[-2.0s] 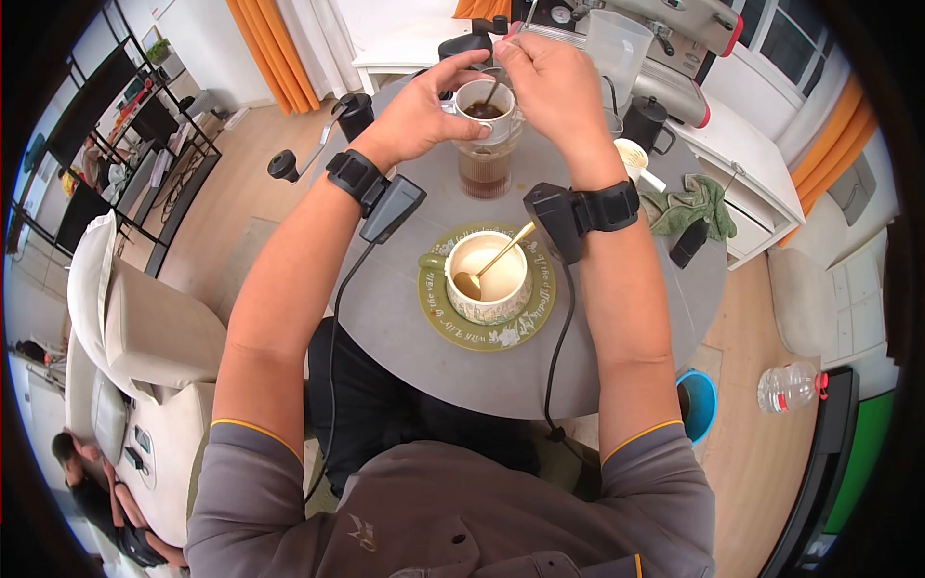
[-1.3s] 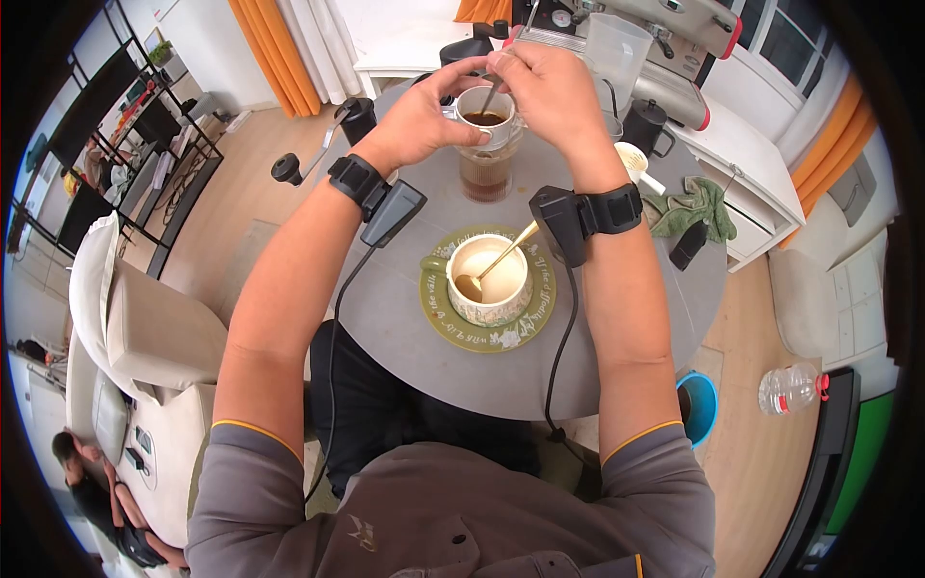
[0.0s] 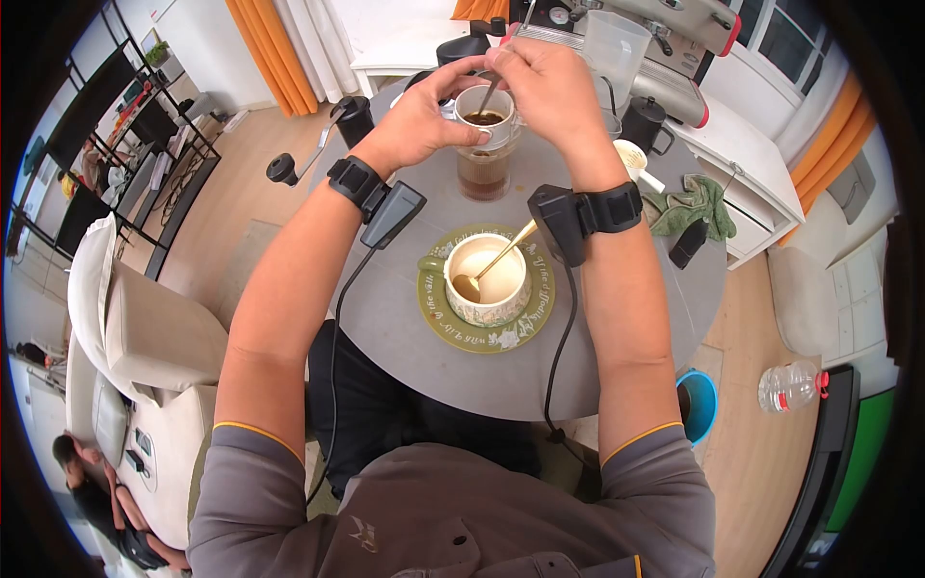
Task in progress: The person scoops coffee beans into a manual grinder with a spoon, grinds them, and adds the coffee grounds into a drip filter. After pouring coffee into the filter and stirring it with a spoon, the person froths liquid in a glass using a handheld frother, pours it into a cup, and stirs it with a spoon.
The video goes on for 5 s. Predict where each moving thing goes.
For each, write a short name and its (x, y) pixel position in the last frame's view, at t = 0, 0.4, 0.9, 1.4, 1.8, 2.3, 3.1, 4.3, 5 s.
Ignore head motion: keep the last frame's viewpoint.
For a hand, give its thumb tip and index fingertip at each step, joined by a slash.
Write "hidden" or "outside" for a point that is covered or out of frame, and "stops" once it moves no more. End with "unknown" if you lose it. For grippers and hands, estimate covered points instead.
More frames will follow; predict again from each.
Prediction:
white drip coffee filter: (484, 116) (484, 114) (483, 104) (476, 104) (476, 98) (476, 100) (476, 113) (485, 123) (480, 123)
left hand: (482, 140)/(487, 60) (483, 138)/(487, 60) (485, 130)/(486, 48) (480, 128)/(475, 49) (479, 123)/(475, 45) (476, 127)/(478, 51) (470, 146)/(475, 69) (484, 151)/(484, 75) (487, 150)/(485, 78)
right hand: (497, 53)/(496, 72) (501, 55)/(509, 72) (502, 43)/(508, 57) (499, 55)/(502, 75) (508, 48)/(509, 70) (497, 63)/(501, 81) (497, 63)/(501, 82) (497, 80)/(496, 90) (492, 78)/(489, 88)

